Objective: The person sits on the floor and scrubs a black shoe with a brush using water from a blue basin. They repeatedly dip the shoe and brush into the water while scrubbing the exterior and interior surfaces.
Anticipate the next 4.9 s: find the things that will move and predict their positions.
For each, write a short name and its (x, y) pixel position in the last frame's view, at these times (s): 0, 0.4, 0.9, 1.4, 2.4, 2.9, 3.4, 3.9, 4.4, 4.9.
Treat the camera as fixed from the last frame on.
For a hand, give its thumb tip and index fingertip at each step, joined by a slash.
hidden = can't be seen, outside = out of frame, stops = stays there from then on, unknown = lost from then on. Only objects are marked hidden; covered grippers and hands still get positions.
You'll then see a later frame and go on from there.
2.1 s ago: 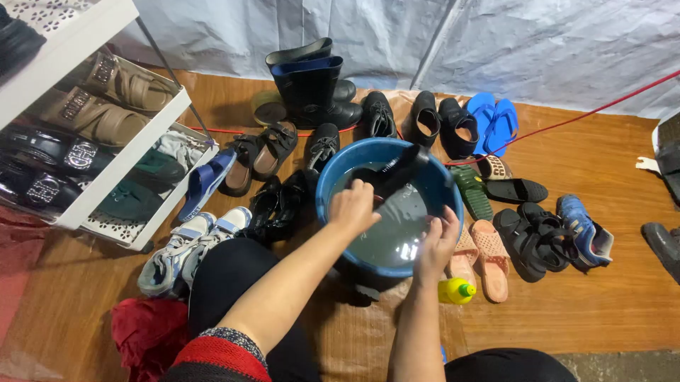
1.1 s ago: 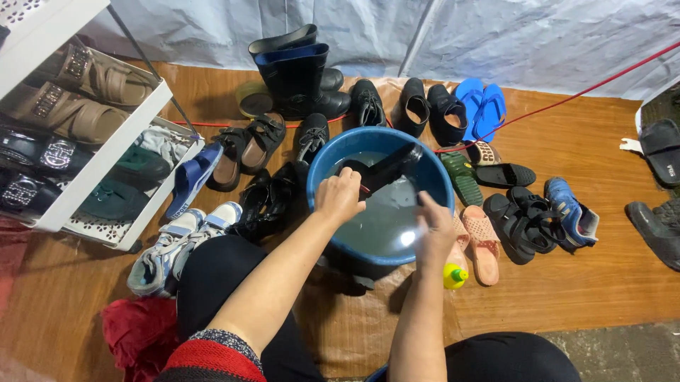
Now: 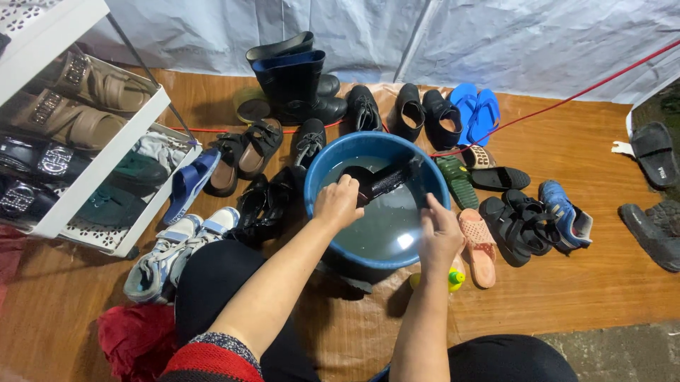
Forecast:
black slide sandal with red trim: (382, 179) (383, 176) (382, 178) (383, 179) (387, 209) (387, 210) (378, 200) (354, 180) (358, 171) (351, 170)
dark toothbrush: (419, 176) (405, 191) (421, 179) (422, 178) (427, 190) (419, 198) (385, 201) (365, 193) (381, 184) (391, 187)
left hand: (362, 212)/(352, 193) (363, 211)/(351, 192) (359, 211)/(351, 190) (356, 206)/(351, 189) (359, 223)/(364, 204) (364, 235)/(377, 197) (359, 217)/(359, 199) (332, 196)/(335, 179) (330, 190)/(336, 171) (321, 185)/(330, 172)
right hand: (425, 213)/(429, 194) (408, 218)/(410, 198) (424, 214)/(429, 195) (424, 214)/(429, 197) (419, 224)/(422, 197) (402, 227)/(411, 205) (377, 218)/(385, 202) (368, 213)/(367, 193) (381, 207)/(387, 190) (391, 211)/(397, 195)

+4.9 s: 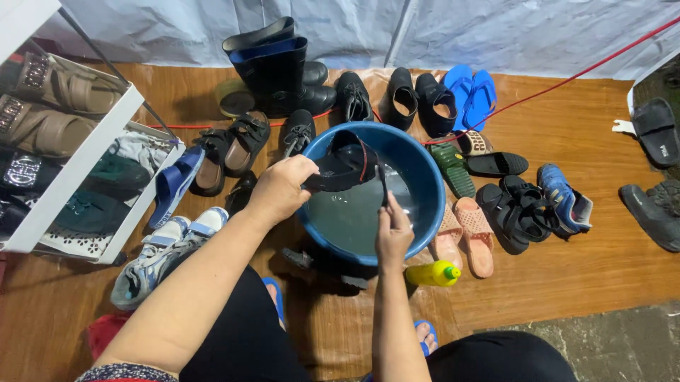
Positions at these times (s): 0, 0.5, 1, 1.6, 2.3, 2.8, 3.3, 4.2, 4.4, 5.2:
black slide sandal with red trim: (340, 170) (341, 172) (337, 166) (346, 179) (349, 198) (342, 205) (336, 187) (333, 179) (335, 178) (332, 172)
dark toothbrush: (384, 185) (375, 187) (364, 181) (396, 193) (391, 205) (383, 213) (385, 207) (375, 200) (357, 197) (371, 195)
left hand: (309, 187)/(317, 173) (308, 187)/(318, 181) (311, 186)/(314, 170) (314, 197)/(319, 180) (316, 205)/(323, 197) (296, 199)/(311, 186) (338, 195)/(336, 198) (330, 182)/(327, 191) (326, 185)/(326, 189) (313, 187)/(317, 183)
right hand: (384, 209)/(390, 194) (383, 211)/(385, 193) (366, 211)/(371, 191) (392, 212)/(399, 196) (395, 214)/(389, 200) (388, 215)/(379, 224) (390, 208)/(384, 211) (375, 211)/(379, 199) (357, 212)/(360, 200) (368, 216)/(374, 206)

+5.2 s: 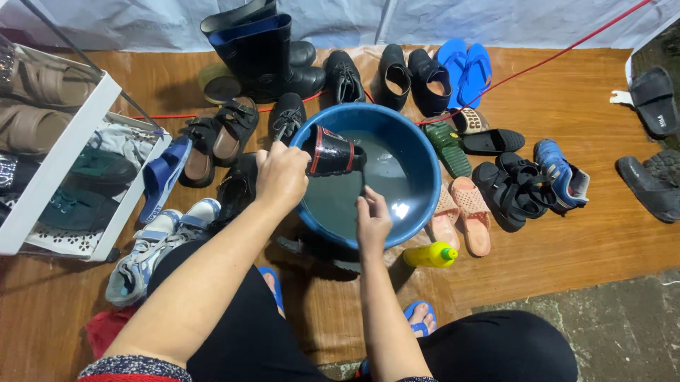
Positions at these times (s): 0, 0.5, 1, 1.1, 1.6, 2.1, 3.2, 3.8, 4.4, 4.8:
dark toothbrush: (362, 178) (369, 179) (338, 175) (352, 177) (367, 172) (345, 175) (379, 175) (391, 168) (367, 201) (363, 198)
left hand: (302, 172)/(306, 169) (309, 173)/(311, 170) (316, 169)/(313, 174) (321, 170)/(314, 179) (315, 172)/(314, 174) (306, 166)/(308, 167) (301, 175)/(309, 164) (311, 176)/(315, 173) (326, 179)/(326, 182) (357, 184)/(348, 177)
right hand: (360, 199)/(366, 189) (368, 196)/(373, 183) (344, 198)/(346, 184) (356, 196)/(358, 182) (370, 193)/(374, 181) (350, 198)/(352, 183) (377, 193)/(380, 187) (386, 190)/(390, 182) (373, 194)/(366, 198) (365, 199)/(363, 201)

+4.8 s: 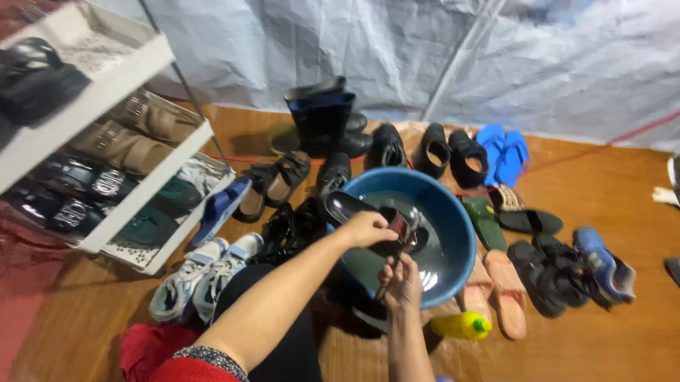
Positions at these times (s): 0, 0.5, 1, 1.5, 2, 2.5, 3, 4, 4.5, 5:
black slide sandal with red trim: (370, 218) (361, 215) (357, 198) (363, 203) (356, 203) (339, 209) (343, 205) (345, 203) (358, 211) (364, 213)
dark toothbrush: (398, 253) (407, 243) (411, 230) (418, 231) (419, 233) (400, 233) (406, 235) (402, 238) (399, 232) (406, 237)
left hand: (396, 237)/(387, 230) (393, 230)/(395, 224) (380, 228)/(378, 230) (378, 235)/(375, 242) (376, 233)/(371, 239) (374, 211)/(374, 209) (375, 225)/(372, 226) (367, 236)/(368, 245) (377, 242)/(374, 246) (376, 247)/(377, 251)
right hand: (401, 254)/(398, 255) (408, 250)/(411, 241) (408, 248)/(414, 237) (417, 249)/(422, 239) (415, 252)/(418, 243) (396, 253)/(400, 244) (403, 255)/(407, 246) (404, 260)/(408, 248) (400, 255)/(404, 241) (407, 257)/(411, 245)

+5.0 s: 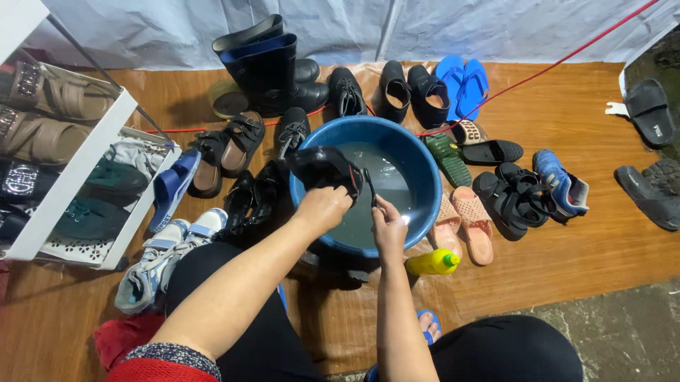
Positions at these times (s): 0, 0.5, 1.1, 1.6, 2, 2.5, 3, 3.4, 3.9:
black slide sandal with red trim: (323, 171) (325, 178) (327, 177) (343, 178) (361, 188) (375, 183) (400, 169) (357, 162) (364, 168)
dark toothbrush: (371, 189) (359, 185) (354, 185) (389, 168) (383, 152) (383, 142) (413, 123) (393, 168) (400, 145)
left hand: (341, 204)/(342, 208) (339, 208)/(338, 213) (342, 206)/(339, 207) (350, 224)/(345, 221) (360, 221)/(357, 219) (372, 222)/(368, 218) (398, 211)/(380, 200) (363, 196)/(351, 195) (357, 200)/(349, 199)
right hand: (374, 209)/(377, 197) (363, 208)/(365, 193) (356, 207)/(357, 191) (380, 199)/(394, 180) (374, 194)/(390, 173) (388, 173)/(408, 163) (415, 154)/(443, 153) (416, 183)/(409, 162) (426, 155)/(417, 144)

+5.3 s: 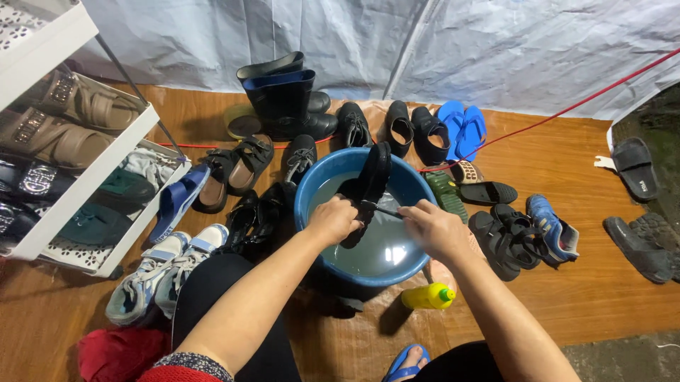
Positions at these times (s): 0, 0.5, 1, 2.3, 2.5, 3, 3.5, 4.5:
black slide sandal with red trim: (365, 191) (369, 193) (370, 196) (363, 198) (367, 197) (378, 201) (387, 211) (389, 208)
dark toothbrush: (385, 210) (396, 194) (407, 196) (397, 185) (393, 197) (414, 177) (420, 186) (430, 180)
right hand: (408, 218)/(400, 212) (416, 204)/(409, 196) (425, 207)/(421, 198) (411, 199)/(409, 188) (406, 207)/(400, 198) (431, 194)/(426, 183) (438, 202)/(434, 191) (446, 199)/(445, 186)

